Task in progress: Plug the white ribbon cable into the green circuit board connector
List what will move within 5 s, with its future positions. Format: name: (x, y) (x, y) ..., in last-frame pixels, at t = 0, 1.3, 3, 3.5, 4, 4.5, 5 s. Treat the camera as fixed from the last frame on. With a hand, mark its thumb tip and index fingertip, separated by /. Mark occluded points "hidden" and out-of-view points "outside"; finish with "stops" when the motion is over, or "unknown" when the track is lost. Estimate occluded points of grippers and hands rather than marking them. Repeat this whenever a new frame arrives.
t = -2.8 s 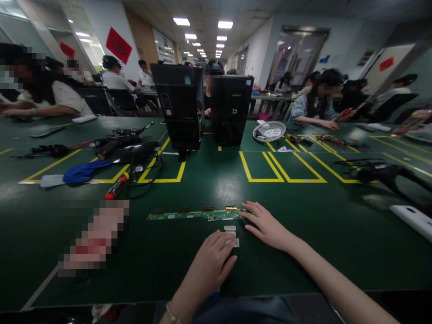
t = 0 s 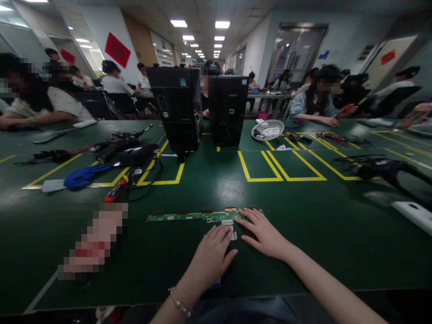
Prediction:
long green circuit board: (205, 216) (205, 215) hidden (363, 205) stops
white ribbon cable: (233, 234) (215, 250) hidden (342, 207) (325, 212) (306, 218) (218, 252)
left hand: (234, 250)/(235, 231) (184, 240)/(187, 227) stops
right hand: (242, 237)/(235, 219) (236, 253)/(224, 230) unknown

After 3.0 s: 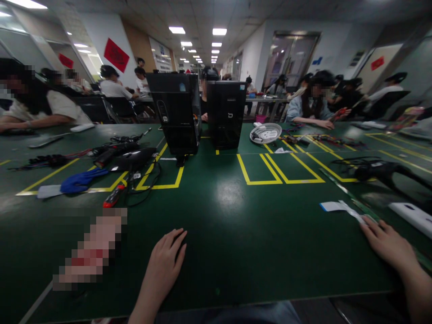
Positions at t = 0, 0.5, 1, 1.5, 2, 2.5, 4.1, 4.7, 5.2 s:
long green circuit board: hidden (362, 207) (362, 207) (362, 207) (362, 207) (362, 207) hidden hidden (283, 202)
white ribbon cable: hidden (341, 209) (324, 214) (306, 221) (219, 257) (212, 255) stops

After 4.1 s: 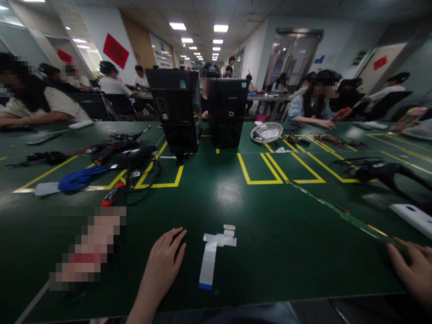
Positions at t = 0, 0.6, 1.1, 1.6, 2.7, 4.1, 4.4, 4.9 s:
long green circuit board: hidden hidden (283, 202) (245, 194) (206, 217) stops
white ribbon cable: (211, 252) (211, 252) (211, 252) (211, 252) (229, 241) (211, 239) stops
left hand: (184, 244)/(186, 230) (183, 243)/(186, 230) (183, 244)/(186, 230) (184, 244)/(186, 231) (226, 256)/(230, 241) (240, 259)/(235, 234) stops

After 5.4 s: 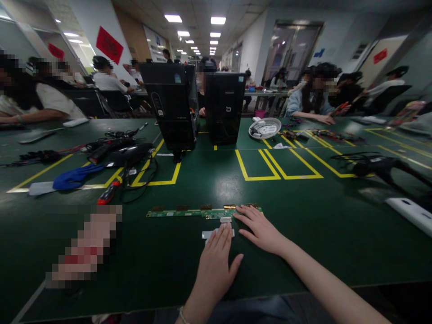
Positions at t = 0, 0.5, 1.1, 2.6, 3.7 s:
white ribbon cable: (208, 236) (208, 235) (206, 234) (213, 254) (212, 246)
left hand: (239, 254)/(233, 229) (239, 253)/(233, 229) (231, 252)/(234, 229) (218, 233)/(228, 219) (177, 242)/(180, 230)
right hand: (240, 231)/(233, 215) (240, 234)/(232, 216) (240, 236)/(231, 216) (240, 236)/(232, 214) (234, 245)/(223, 224)

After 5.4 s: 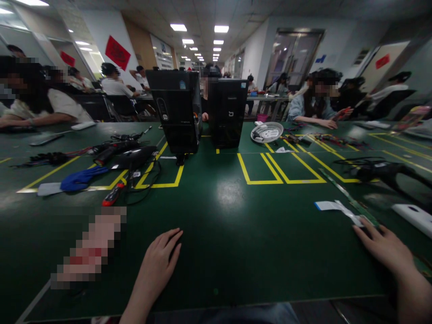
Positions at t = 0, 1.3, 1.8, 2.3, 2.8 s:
white ribbon cable: (336, 206) (342, 207) (341, 208) (293, 231) (209, 259)
right hand: (354, 224)/(361, 219) (362, 220)/(368, 221) (353, 221)/(356, 217) (304, 229)/(295, 216) (215, 274)/(211, 239)

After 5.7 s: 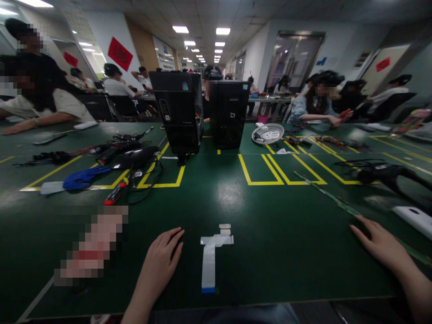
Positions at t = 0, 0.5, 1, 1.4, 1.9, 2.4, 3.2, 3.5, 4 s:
long green circuit board: (341, 204) (334, 210) (309, 209) (288, 208) (226, 211) (206, 216) stops
white ribbon cable: (210, 254) (210, 254) (210, 254) (210, 254) (210, 254) (210, 254) (210, 254) (217, 243) (230, 239)
left hand: (181, 243)/(184, 231) (181, 243)/(184, 231) (181, 243)/(184, 231) (181, 243)/(184, 231) (180, 243)/(184, 231) (181, 243)/(185, 231) (183, 244)/(187, 231) (217, 253)/(223, 238) (231, 252)/(233, 237)
right hand: (353, 225)/(356, 218) (366, 228)/(375, 229) unknown

